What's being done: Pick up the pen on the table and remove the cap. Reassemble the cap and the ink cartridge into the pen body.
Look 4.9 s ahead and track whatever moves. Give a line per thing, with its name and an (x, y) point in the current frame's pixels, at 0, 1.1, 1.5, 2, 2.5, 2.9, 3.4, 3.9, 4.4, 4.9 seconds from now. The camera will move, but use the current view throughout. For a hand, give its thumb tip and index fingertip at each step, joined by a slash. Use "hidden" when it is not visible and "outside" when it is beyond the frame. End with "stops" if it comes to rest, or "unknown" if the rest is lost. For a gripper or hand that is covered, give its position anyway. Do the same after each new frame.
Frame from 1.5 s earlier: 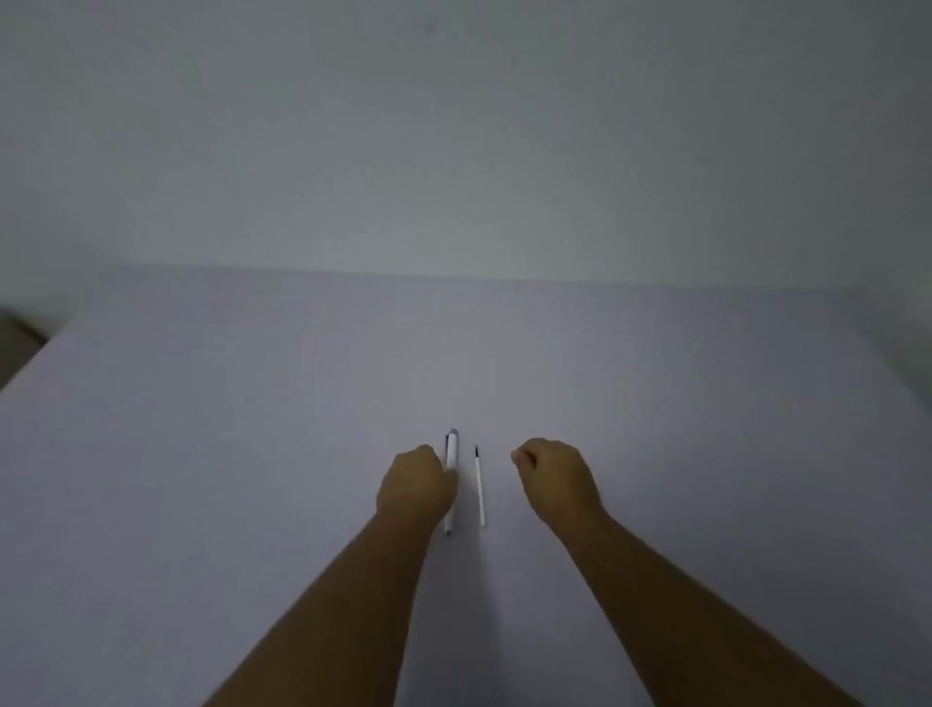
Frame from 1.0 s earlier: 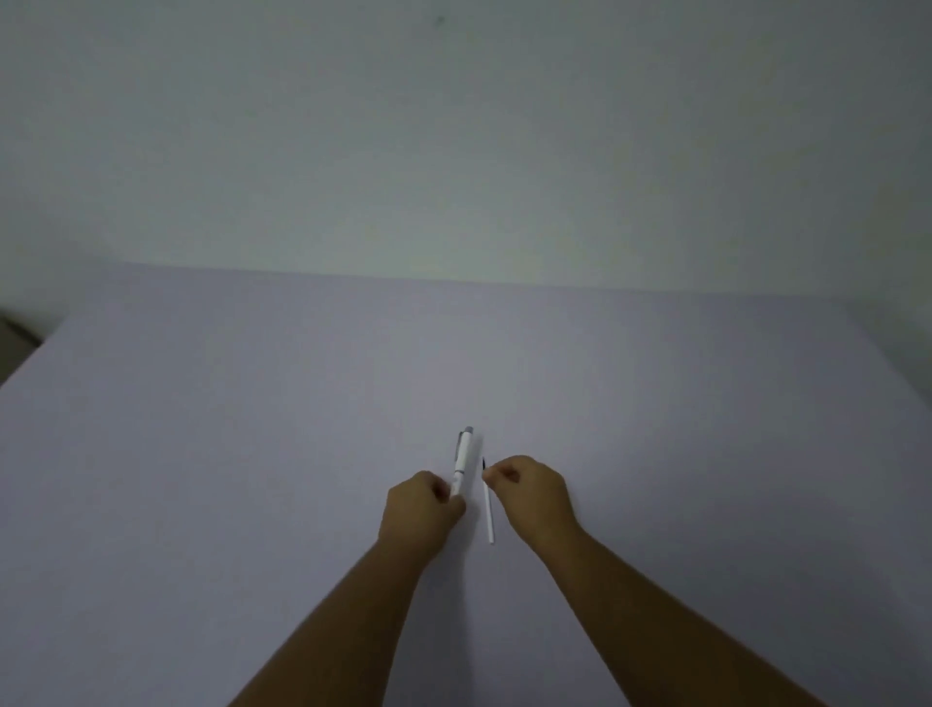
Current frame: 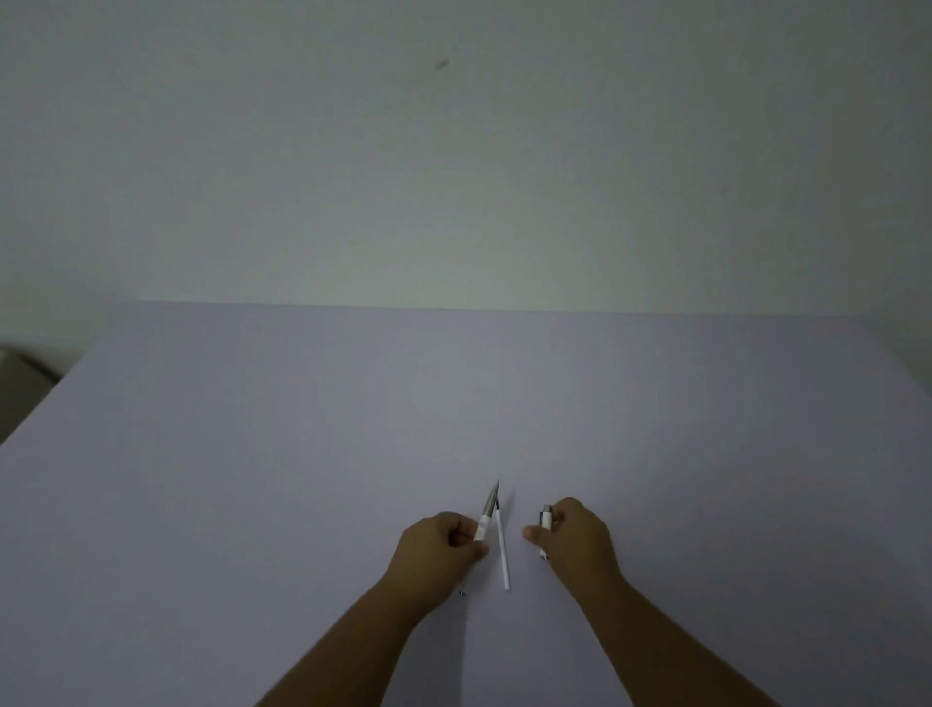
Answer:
white pen barrel: (476, 542) (485, 534) (476, 528) (479, 527) (476, 521) (478, 515) (484, 508) (483, 510) (486, 521) (489, 524)
silver pen tip section: (491, 500) (517, 505) (510, 514) (522, 514) (513, 514) (523, 498) (526, 491) (535, 454) (565, 544) (563, 538)
clear cartridge with black ink: hidden hidden hidden hidden hidden hidden hidden (520, 534) (516, 506) (521, 507)
left hand: (484, 541)/(482, 538) (480, 530)/(502, 534) (466, 522)/(479, 532) (474, 516)/(481, 527) (472, 510)/(481, 518) (474, 505)/(483, 511) (479, 501)/(490, 507) (485, 502)/(513, 486) (483, 518)/(509, 499) (486, 523)/(510, 505)
right hand: (525, 528)/(546, 524) (513, 500)/(500, 505) (502, 499)/(499, 507) (507, 515)/(507, 504) (505, 499)/(506, 509) (509, 507)/(505, 487) (513, 482)/(506, 488) (531, 459)/(530, 438) (563, 557)/(569, 557) (563, 540)/(571, 521)

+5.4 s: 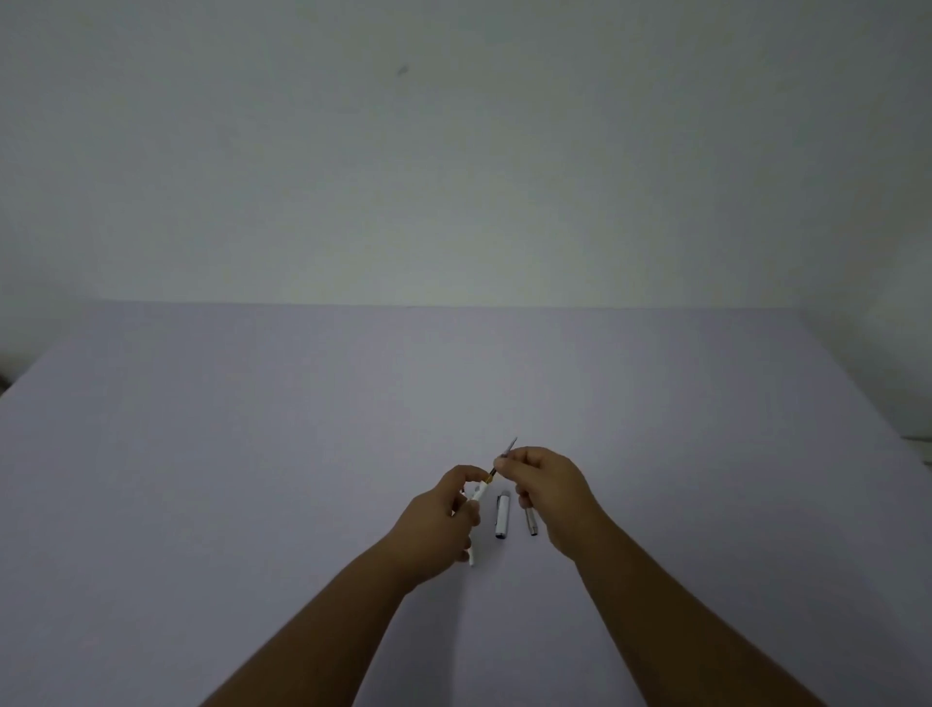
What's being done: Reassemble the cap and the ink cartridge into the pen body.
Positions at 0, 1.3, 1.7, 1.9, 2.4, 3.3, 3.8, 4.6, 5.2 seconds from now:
white pen barrel: (473, 497) (447, 502) (429, 506) (416, 513) (405, 514) (475, 503) (469, 500) (470, 497) (482, 496)
silver pen tip section: (530, 519) (530, 519) (530, 519) (530, 519) (530, 519) (530, 519) (530, 519) (530, 441) (524, 475)
white ink cartridge: (470, 552) (470, 552) (470, 552) (460, 506) (437, 485) (511, 490) (497, 473) (495, 478) hidden
clear cartridge with black ink: (494, 471) (550, 522) (546, 515) stops
left hand: (474, 495)/(494, 477) (451, 502)/(462, 492) (437, 506)/(440, 501) (424, 515)/(425, 507) (411, 515)/(413, 511) (482, 502)/(485, 495) (475, 499)/(487, 473) (472, 496)/(485, 471) (488, 494)/(493, 485)
right hand: (495, 461)/(495, 469) (547, 499)/(557, 508) (474, 499)/(481, 509) (471, 505)/(475, 506) (453, 472)/(453, 483) (519, 461)/(515, 469) (534, 500)/(535, 513) (529, 438)/(525, 432) (510, 469)/(509, 470)

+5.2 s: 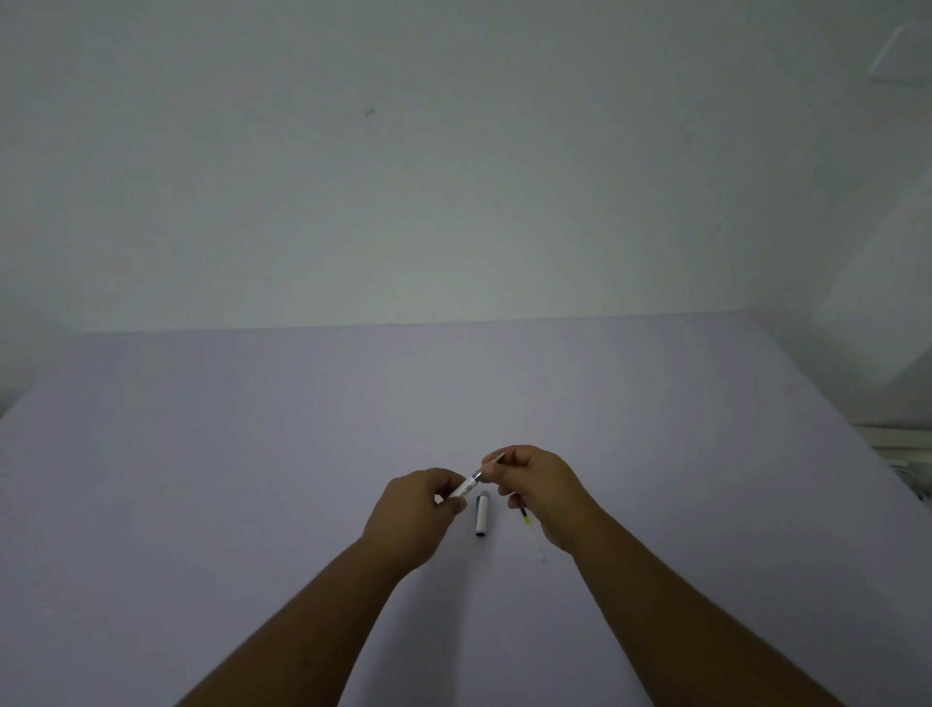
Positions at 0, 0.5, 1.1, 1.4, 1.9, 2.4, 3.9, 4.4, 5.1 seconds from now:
white pen barrel: (457, 493) (458, 482) (460, 478) (463, 478) (465, 476) (465, 481) (463, 468) (435, 493) (440, 504)
white pen cap with clip: (482, 515) (482, 515) (482, 515) (482, 515) (482, 515) (482, 515) (482, 515) (481, 514) (478, 424)
silver pen tip section: (491, 466) (491, 457) (495, 453) (497, 454) (499, 450) (500, 456) (496, 444) (448, 456) (454, 463)
left hand: (462, 490)/(467, 482) (460, 481)/(466, 474) (464, 474)/(468, 470) (466, 474)/(470, 467) (467, 473)/(472, 466) (470, 477)/(472, 472) (462, 462)/(467, 455) (441, 494)/(441, 487) (448, 503)/(451, 498)
right hand: (481, 464)/(480, 465) (474, 450)/(471, 458) (475, 447)/(476, 454) (479, 445)/(479, 458) (482, 444)/(478, 448) (474, 443)/(485, 470) (477, 436)/(476, 444) (482, 490)/(490, 497) (478, 417)/(474, 418)

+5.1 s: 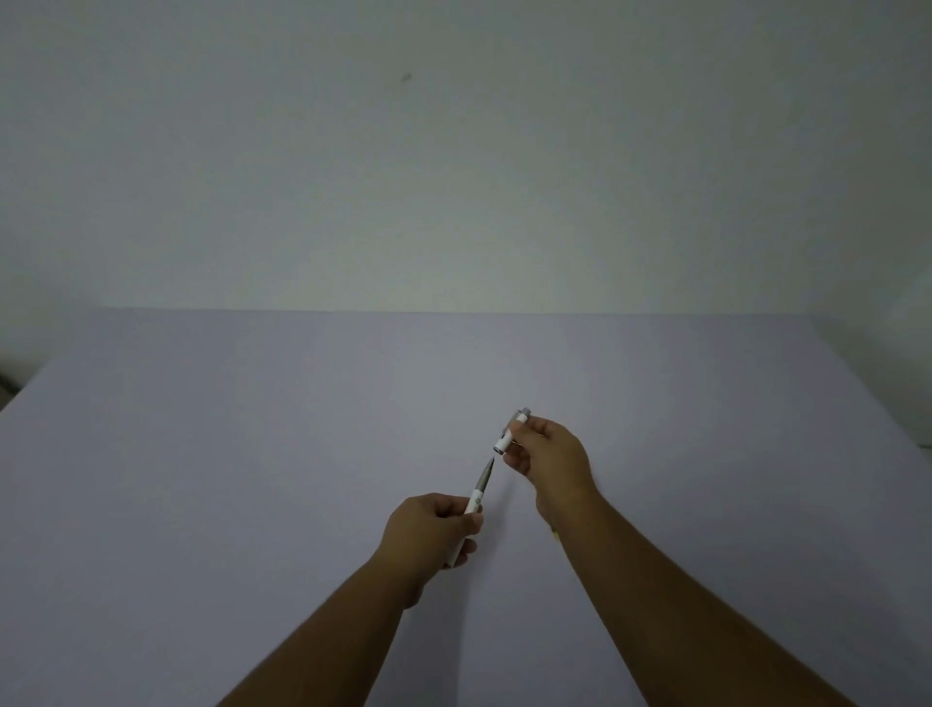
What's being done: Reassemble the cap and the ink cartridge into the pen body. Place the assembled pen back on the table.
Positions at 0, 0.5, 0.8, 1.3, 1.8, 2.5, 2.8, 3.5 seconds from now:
white pen barrel: (467, 519) (483, 528) (484, 526) (490, 540) (495, 559) stops
white pen cap with clip: (511, 431) (505, 461) (504, 463) (494, 483) (491, 505) stops
clear cartridge with black ink: hidden hidden hidden (557, 534) (539, 533) (526, 535) stops
left hand: (477, 517)/(480, 513) (491, 519)/(497, 516) (492, 519)/(499, 515) (498, 527)/(492, 521) (505, 546)/(493, 543) (501, 544)/(490, 547) (498, 545)/(488, 548) (468, 518)/(463, 517)
right hand: (511, 423)/(506, 424) (499, 456)/(495, 462) (497, 457)/(495, 466) (571, 521)/(563, 532) (550, 536)/(542, 535) (532, 538)/(529, 541) (529, 538)/(529, 538) (546, 515)/(542, 532)

